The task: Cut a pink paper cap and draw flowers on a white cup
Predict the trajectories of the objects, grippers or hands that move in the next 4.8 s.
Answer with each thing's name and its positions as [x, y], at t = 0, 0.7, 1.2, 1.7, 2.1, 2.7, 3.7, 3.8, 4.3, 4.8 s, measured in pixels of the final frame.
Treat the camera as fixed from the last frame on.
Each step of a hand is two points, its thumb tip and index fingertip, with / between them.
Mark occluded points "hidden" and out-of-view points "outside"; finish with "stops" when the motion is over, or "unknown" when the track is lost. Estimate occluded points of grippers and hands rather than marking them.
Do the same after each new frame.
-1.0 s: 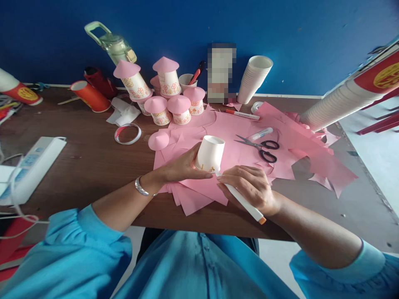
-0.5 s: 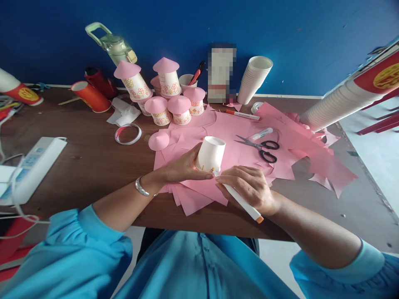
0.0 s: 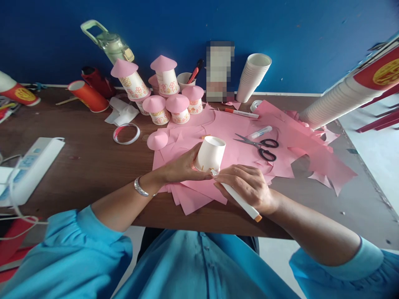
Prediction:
white marker with orange end: [239, 199] [240, 199] [240, 199] [241, 196] [241, 199] [242, 197] [240, 199] [240, 199] [245, 202] [247, 181]
left hand: [218, 177]/[216, 147] [216, 177]/[215, 148] [216, 177]/[215, 147] [216, 177]/[218, 146] [216, 176]/[216, 150] [216, 176]/[216, 148] [216, 176]/[216, 148] [216, 175]/[216, 148] [216, 175]/[214, 149] [210, 170]/[218, 143]
right hand: [217, 182]/[215, 181] [219, 181]/[216, 179] [218, 181]/[216, 179] [220, 179]/[218, 177] [220, 180]/[217, 179] [220, 178]/[219, 178] [218, 180]/[216, 180] [218, 180]/[216, 180] [221, 182]/[220, 183] [230, 172]/[224, 163]

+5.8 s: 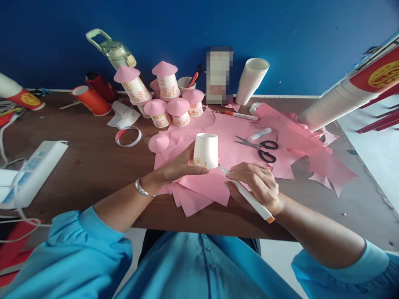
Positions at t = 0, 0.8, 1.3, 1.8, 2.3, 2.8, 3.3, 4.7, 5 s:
left hand: [214, 172]/[218, 145] [215, 175]/[219, 152] stops
right hand: [228, 179]/[225, 177] [224, 185]/[224, 182] [222, 182]/[220, 182] stops

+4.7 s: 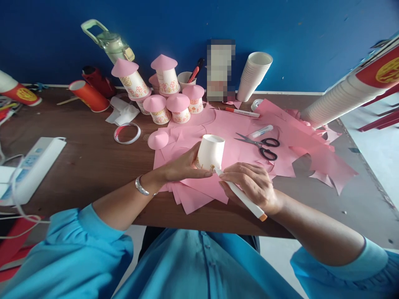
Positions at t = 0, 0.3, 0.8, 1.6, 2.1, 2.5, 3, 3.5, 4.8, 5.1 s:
white marker with orange end: [241, 196] [242, 195] [243, 195] [243, 194] [242, 196] [246, 196] [245, 187] [250, 189] [244, 195] [242, 194]
right hand: [221, 179]/[219, 180] [221, 179]/[220, 178] [222, 177]/[222, 179] [223, 176]/[222, 179] [222, 178]/[220, 181] [225, 183]/[223, 178] [226, 178]/[224, 166] [230, 176]/[228, 170] [222, 180]/[222, 180] [222, 179]/[222, 180]

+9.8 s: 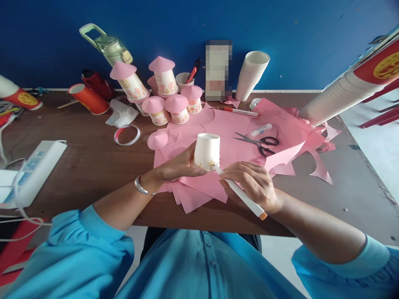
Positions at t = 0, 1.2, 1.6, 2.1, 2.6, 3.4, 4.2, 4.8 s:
white marker with orange end: [241, 194] [241, 196] [245, 169] [235, 175] [239, 169] [253, 188] [247, 201] [245, 197]
right hand: [221, 177]/[220, 179] [222, 181]/[218, 182] [225, 169]/[228, 155] [220, 173]/[217, 166] [219, 171]/[224, 158] [235, 184]/[228, 166] [227, 189]/[225, 185] [225, 182]/[222, 183]

